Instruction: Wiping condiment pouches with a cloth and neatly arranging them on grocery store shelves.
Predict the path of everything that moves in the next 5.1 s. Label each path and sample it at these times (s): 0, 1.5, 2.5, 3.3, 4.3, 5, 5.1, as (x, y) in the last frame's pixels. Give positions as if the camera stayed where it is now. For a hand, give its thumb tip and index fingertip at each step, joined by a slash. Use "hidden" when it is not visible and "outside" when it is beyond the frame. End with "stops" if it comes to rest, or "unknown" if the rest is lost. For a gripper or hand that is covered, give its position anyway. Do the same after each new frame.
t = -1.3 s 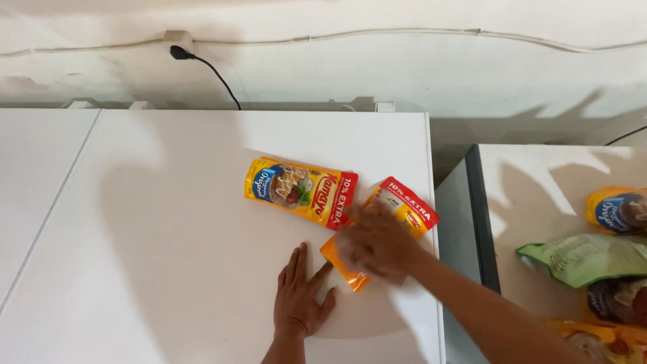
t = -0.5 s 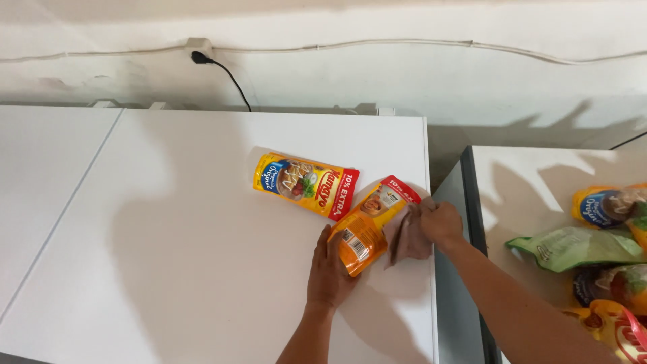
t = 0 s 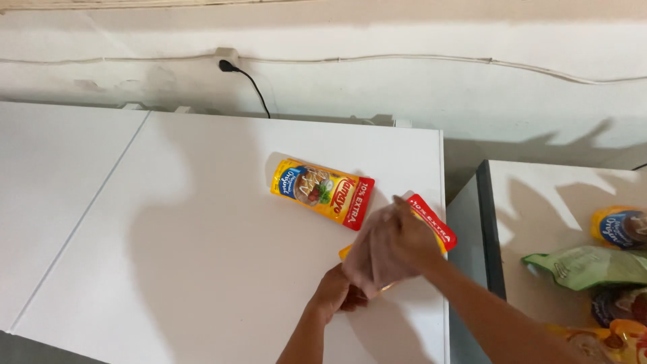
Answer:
yellow Mamayo mayonnaise pouch: (412, 231) (395, 236) (403, 231) outside hidden outside outside
mauve wiping cloth: (376, 253) (374, 240) (382, 320) stops
left hand: (354, 253)/(364, 266) (342, 241)/(357, 269) (397, 221)/(378, 219) outside/(581, 31) unknown
right hand: (389, 218)/(393, 199) (378, 252)/(388, 224) (424, 214)/(412, 222) outside unknown

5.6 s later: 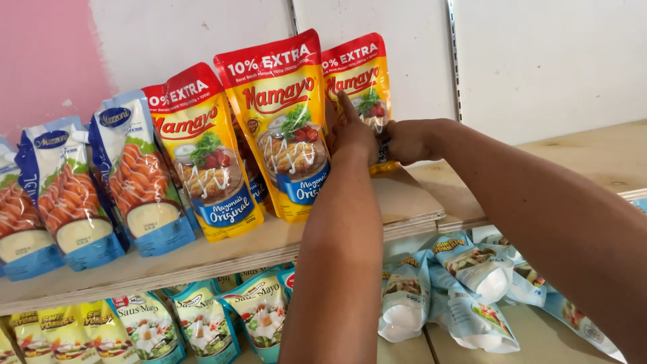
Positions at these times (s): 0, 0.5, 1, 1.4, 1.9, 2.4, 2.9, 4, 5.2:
yellow Mamayo mayonnaise pouch: (361, 99) (353, 101) (334, 132) hidden hidden hidden hidden hidden hidden
left hand: (372, 137)/(334, 93) (382, 154)/(354, 123) (352, 223)/(349, 195) outside outside outside outside outside outside
right hand: (384, 161)/(374, 154) (392, 174)/(403, 179) (368, 252)/(370, 210) outside outside outside outside outside outside

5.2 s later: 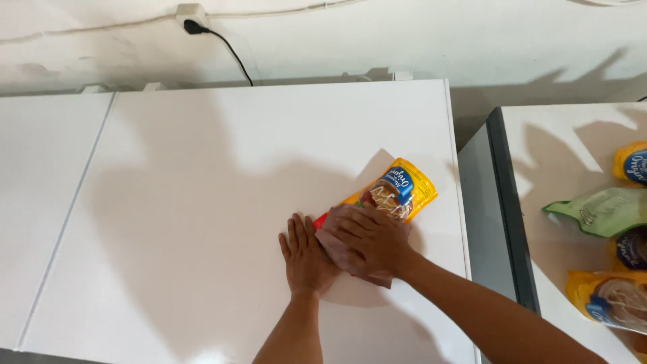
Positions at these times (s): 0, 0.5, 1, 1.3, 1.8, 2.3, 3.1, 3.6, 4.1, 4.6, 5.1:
yellow Mamayo mayonnaise pouch: (379, 200) (374, 215) (364, 205) (376, 212) (386, 218) (381, 215) (380, 169) (401, 157) (493, 139) hidden hidden
mauve wiping cloth: (356, 245) (391, 205) (416, 193) (430, 183) (375, 252) (385, 228) (394, 259) (410, 261) (410, 261) hidden hidden
left hand: (356, 255)/(305, 216) (361, 256)/(316, 208) (354, 257)/(358, 225) (339, 222)/(339, 220) (323, 226)/(333, 232) (325, 220)/(339, 230) (333, 134)/(349, 147) (359, 124)/(375, 135) (515, 188)/(459, 141) unknown
right hand: (389, 188)/(397, 165) (383, 219)/(377, 188) (417, 176)/(428, 180) (436, 154)/(436, 163) (366, 247)/(349, 224) (385, 230)/(368, 204) (389, 257)/(404, 219) (416, 131)/(409, 131) (530, 70)/(503, 83) unknown

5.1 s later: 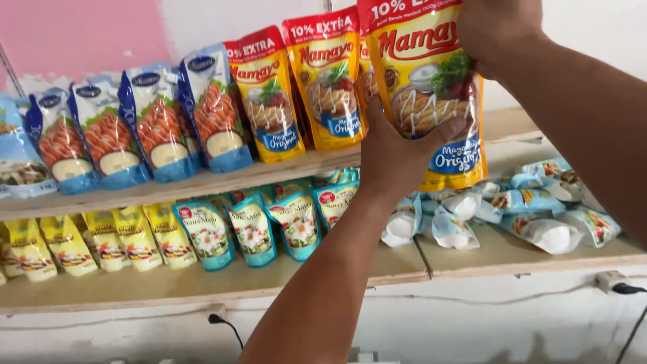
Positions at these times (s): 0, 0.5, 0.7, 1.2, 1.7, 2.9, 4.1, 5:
yellow Mamayo mayonnaise pouch: (427, 86) (405, 51) (391, 56) (383, 58) (377, 59) hidden hidden hidden
left hand: (465, 118)/(398, 91) (420, 85)/(369, 61) (404, 84)/(350, 60) (408, 92)/(347, 61) (403, 102)/(344, 66) (515, 310)/(518, 301) outside outside
right hand: outside/(465, 24) outside outside (402, 59)/(415, 68) (396, 103)/(395, 107) (523, 334)/(515, 302) (563, 355)/outside outside

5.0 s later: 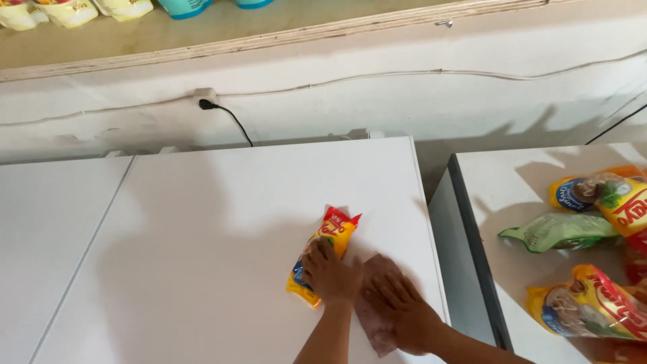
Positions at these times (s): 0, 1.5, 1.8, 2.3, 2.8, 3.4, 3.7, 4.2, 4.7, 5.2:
yellow Mamayo mayonnaise pouch: (323, 255) (362, 249) (357, 258) (363, 252) (360, 260) (364, 245) (377, 226) (364, 235) (360, 250) (351, 250)
mauve wiping cloth: (379, 303) (337, 236) (371, 243) (347, 238) (406, 244) (422, 246) (445, 210) (346, 263) (354, 236) (418, 242)
left hand: (347, 255)/(320, 237) (357, 305)/(312, 267) (362, 304)/(314, 266) (358, 303)/(310, 267) (361, 316)/(346, 279) (344, 291)/(364, 269) (372, 258)/(380, 237) (329, 274)/(335, 269) (328, 277)/(339, 274) (322, 276)/(330, 271)
right hand: (376, 330)/(363, 287) (345, 277)/(332, 251) (369, 244)/(375, 220) (349, 269)/(337, 252) (394, 233)/(408, 214) (409, 242)/(420, 221) (430, 211)/(446, 192) (351, 279)/(338, 252) (343, 265)/(333, 253) (384, 259)/(387, 233)

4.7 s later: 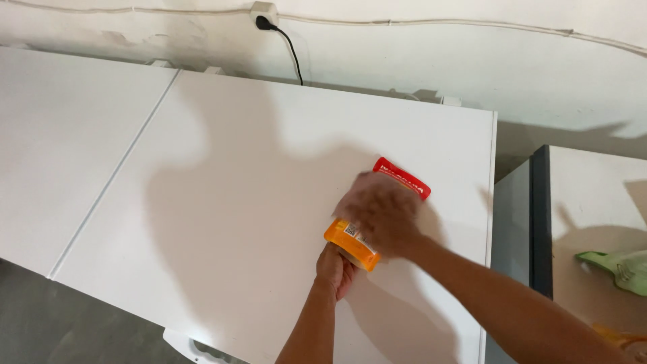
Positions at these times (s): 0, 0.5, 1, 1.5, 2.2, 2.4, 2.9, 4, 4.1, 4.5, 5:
yellow Mamayo mayonnaise pouch: (377, 215) (368, 214) (429, 193) (496, 212) outside hidden hidden hidden hidden hidden hidden
mauve wiping cloth: (374, 200) (442, 219) (438, 270) (438, 270) hidden hidden hidden hidden hidden hidden hidden
left hand: (339, 237)/(350, 236) (332, 234)/(342, 231) (423, 226)/(436, 206) (463, 183)/(474, 197) (574, 70)/(564, 65) outside unknown
right hand: (356, 228)/(348, 214) (399, 230)/(409, 204) (452, 174)/(404, 184) (502, 195)/(475, 192) (643, 101)/(595, 112) outside unknown

